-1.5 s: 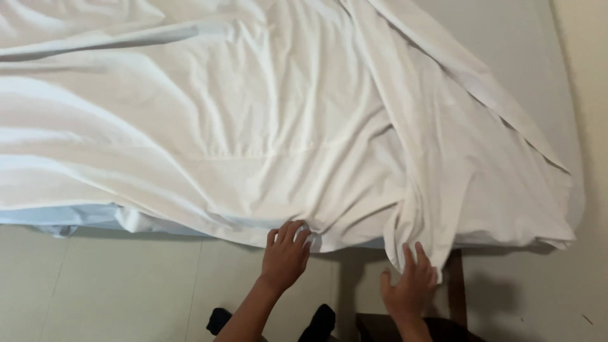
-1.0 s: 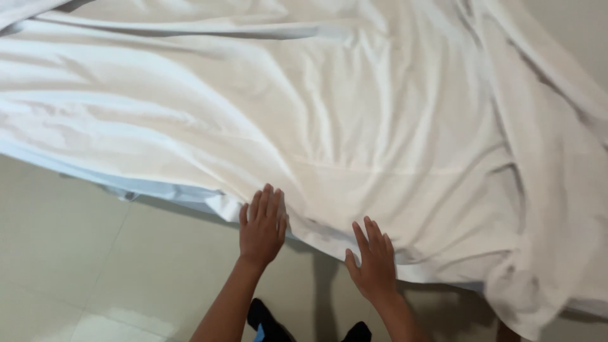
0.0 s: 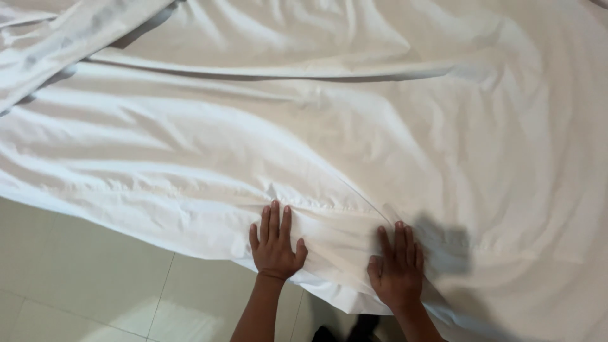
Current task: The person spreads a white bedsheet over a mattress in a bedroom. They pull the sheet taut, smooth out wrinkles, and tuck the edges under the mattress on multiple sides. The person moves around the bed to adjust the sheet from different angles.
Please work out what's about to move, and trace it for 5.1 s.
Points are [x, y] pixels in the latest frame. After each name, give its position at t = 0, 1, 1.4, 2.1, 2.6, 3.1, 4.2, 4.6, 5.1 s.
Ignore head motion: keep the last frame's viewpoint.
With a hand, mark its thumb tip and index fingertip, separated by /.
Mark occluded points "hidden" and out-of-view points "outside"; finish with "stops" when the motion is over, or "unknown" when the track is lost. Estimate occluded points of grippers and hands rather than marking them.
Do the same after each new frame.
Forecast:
white bedsheet: [323, 114] [345, 124] [334, 138] outside stops
left hand: [300, 238]/[286, 207] [305, 275]/[298, 240] [300, 277]/[299, 272] [241, 331]/[244, 296] outside outside outside outside unknown
right hand: [376, 257]/[383, 228] [334, 289]/[355, 253] [339, 288]/[337, 281] [267, 328]/[260, 301] outside outside outside outside unknown

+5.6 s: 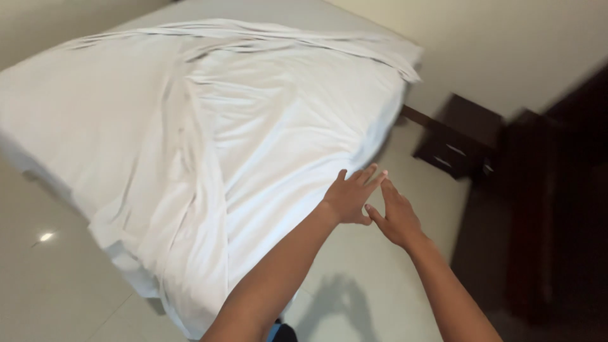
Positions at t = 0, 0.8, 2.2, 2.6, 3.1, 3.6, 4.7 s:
left hand: [365, 218]/[383, 170] [302, 301]/[341, 250] outside [96, 317]/[116, 306] outside outside outside
right hand: [368, 207]/[383, 178] [322, 294]/[361, 261] outside [78, 329]/[107, 341] outside outside outside

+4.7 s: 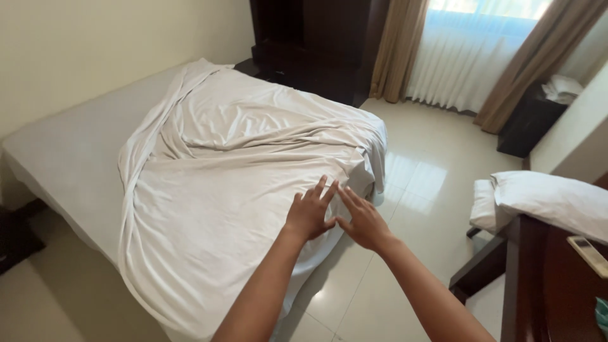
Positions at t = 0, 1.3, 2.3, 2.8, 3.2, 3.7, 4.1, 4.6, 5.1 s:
white bedsheet: [242, 161] [242, 161] [242, 161] [242, 161] [242, 161] [242, 161] [242, 161] [242, 161] [223, 193]
left hand: [334, 222]/[335, 180] [130, 240]/[126, 195] [77, 205]/[75, 164] [23, 190]/[18, 153] outside outside [4, 146]/outside [79, 145]/[90, 128] [119, 160]/[133, 149]
right hand: [337, 217]/[342, 184] [137, 236]/[138, 196] [87, 192]/[90, 159] [38, 186]/[38, 154] [15, 170]/[18, 140] outside outside/[7, 117] [84, 139]/[97, 127] [129, 159]/[144, 153]

